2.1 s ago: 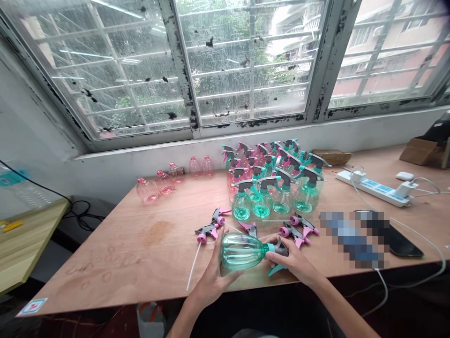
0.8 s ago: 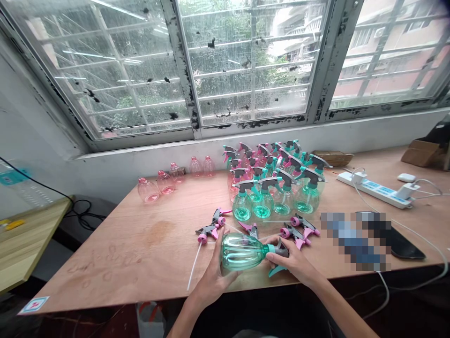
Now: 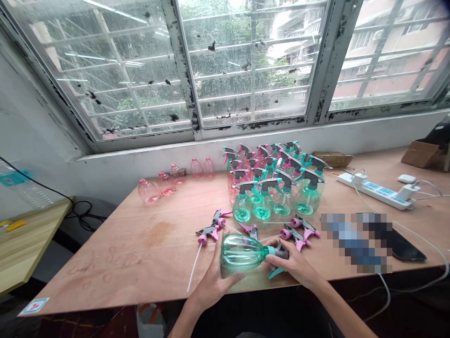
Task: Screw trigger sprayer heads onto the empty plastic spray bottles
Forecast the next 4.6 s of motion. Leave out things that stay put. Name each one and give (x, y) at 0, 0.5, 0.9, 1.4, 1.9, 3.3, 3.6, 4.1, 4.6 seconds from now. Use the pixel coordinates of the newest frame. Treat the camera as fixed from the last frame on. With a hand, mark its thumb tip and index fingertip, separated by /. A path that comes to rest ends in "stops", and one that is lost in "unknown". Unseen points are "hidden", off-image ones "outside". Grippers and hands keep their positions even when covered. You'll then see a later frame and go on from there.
left hand: (244, 273)/(220, 229) (241, 270)/(221, 229) (242, 273)/(221, 230) (242, 275)/(223, 231) (243, 274)/(227, 233) (243, 272)/(224, 230) (241, 271)/(222, 232) (242, 272)/(227, 235) (240, 272)/(222, 231)

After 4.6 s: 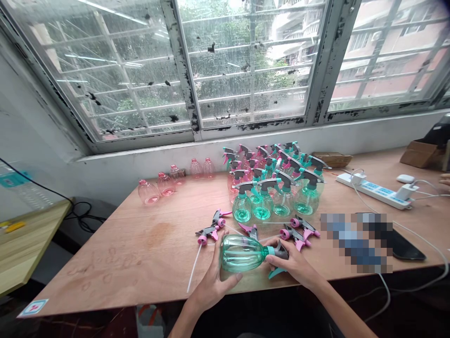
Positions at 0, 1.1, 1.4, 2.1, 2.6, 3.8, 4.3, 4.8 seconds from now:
left hand: (240, 273)/(222, 231) (241, 273)/(225, 231) (241, 274)/(228, 235) (243, 278)/(228, 241) (240, 278)/(228, 241) (240, 269)/(220, 229) stops

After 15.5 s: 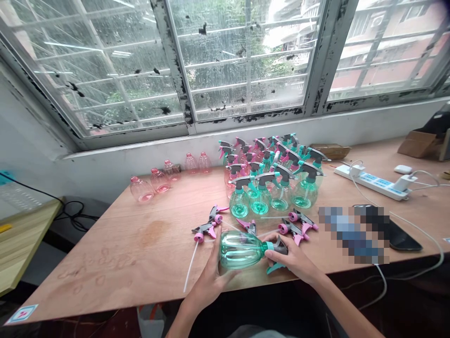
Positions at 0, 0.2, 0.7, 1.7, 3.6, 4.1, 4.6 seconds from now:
green spray bottle with teal and grey trigger head: (247, 250) (247, 250) (248, 250) (251, 268) hidden (332, 187) (328, 188)
pink and grey trigger sprayer head: (303, 219) (303, 219) (303, 219) (303, 219) (303, 219) (303, 221) (257, 234)
pink and grey trigger sprayer head: (293, 229) (293, 229) (293, 229) (293, 229) (293, 229) (291, 228) (239, 240)
pink and grey trigger sprayer head: (248, 226) (248, 226) (248, 226) (248, 226) (248, 226) (248, 226) (221, 235)
left hand: (239, 268)/(217, 228) (237, 266)/(219, 230) (240, 270)/(217, 227) (244, 298)/(218, 234) (331, 307)/(322, 254) (311, 240)/(309, 226) (255, 254)/(262, 241)
right hand: (265, 252)/(264, 246) (265, 253)/(264, 247) (265, 252)/(263, 247) (271, 271)/(270, 265) unknown

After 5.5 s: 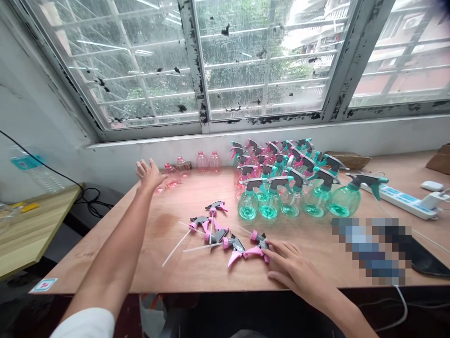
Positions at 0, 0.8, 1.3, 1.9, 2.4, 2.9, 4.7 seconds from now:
clear pink bottle: (153, 182) (141, 212) (168, 212) (229, 227) (230, 228) (235, 236) hidden
pink and grey trigger sprayer head: (261, 244) (261, 271) (333, 256) (355, 225) (342, 232) hidden (286, 240)
left hand: (167, 166)/(158, 156) (144, 205)/(139, 197) (172, 222)/(166, 196) (227, 245)/(227, 211) (230, 248)/(227, 210) (234, 258)/(233, 214) unknown
right hand: (272, 271)/(261, 252) (262, 301)/(247, 266) (372, 257)/(301, 235) (403, 206)/(337, 213) (416, 229)/(327, 222) unknown

